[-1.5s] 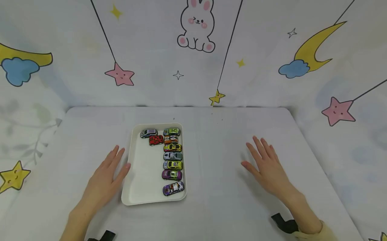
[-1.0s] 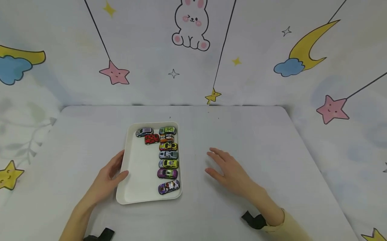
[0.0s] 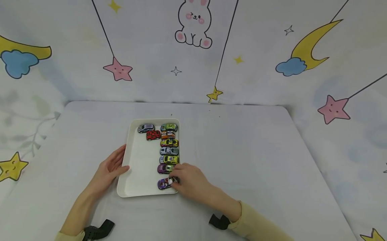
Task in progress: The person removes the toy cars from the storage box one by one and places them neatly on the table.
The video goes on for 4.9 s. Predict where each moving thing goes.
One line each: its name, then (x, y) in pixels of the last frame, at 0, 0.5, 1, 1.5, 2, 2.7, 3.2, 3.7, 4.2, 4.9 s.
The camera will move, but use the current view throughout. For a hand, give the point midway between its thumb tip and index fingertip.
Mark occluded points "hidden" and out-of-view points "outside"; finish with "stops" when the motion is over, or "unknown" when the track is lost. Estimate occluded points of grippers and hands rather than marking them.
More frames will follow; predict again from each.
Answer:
purple and white toy car: (168, 183) (166, 184) (167, 180) (169, 172) (188, 152) (206, 139) (210, 137) (210, 135) (211, 133) (212, 132)
right hand: (171, 183) (171, 184) (172, 182) (174, 173) (192, 154) (210, 139) (215, 137) (215, 135) stops

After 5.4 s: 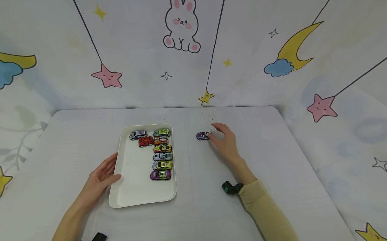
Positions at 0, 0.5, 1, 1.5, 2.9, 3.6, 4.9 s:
purple and green toy car: (161, 175) (161, 175) (161, 175) (161, 175) (159, 180) stops
right hand: (211, 130) (198, 137) (177, 156) (166, 172) (162, 182) stops

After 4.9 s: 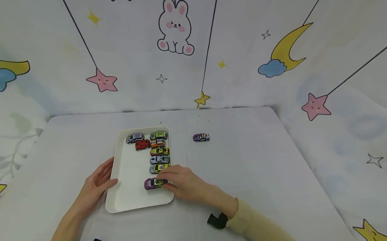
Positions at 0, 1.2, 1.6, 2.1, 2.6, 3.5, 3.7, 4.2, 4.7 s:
purple and green toy car: (155, 183) (186, 157) (192, 153) (197, 151) (199, 150) (201, 148) (201, 147) (202, 145) (202, 144)
right hand: (161, 184) (191, 158) (197, 154) (202, 151) (204, 149) (207, 148) stops

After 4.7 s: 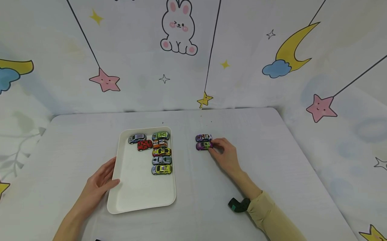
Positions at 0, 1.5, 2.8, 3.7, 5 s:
right hand: (211, 146) (212, 147) (187, 154) (161, 172) (161, 174)

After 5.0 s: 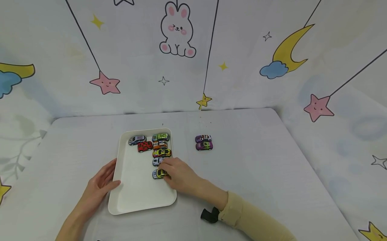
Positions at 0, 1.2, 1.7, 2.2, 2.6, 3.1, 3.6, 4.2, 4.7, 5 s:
yellow and white toy car: (161, 174) (159, 175) (168, 170) (180, 163) (188, 159) (199, 158) (202, 157) (204, 155) stops
right hand: (162, 175) (161, 177) (170, 171) (181, 164) (190, 160) (201, 158) (204, 157) (207, 154) stops

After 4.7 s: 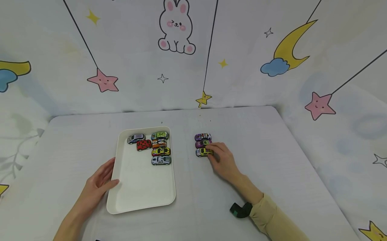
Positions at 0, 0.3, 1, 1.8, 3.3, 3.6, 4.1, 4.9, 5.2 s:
pale blue toy car: (161, 160) (161, 160) (161, 160) (161, 160) (159, 161) (159, 161) (159, 165) (157, 168) (156, 168)
right hand: (208, 152) (209, 151) (209, 152) (208, 151) (160, 163) (160, 163) (159, 165) stops

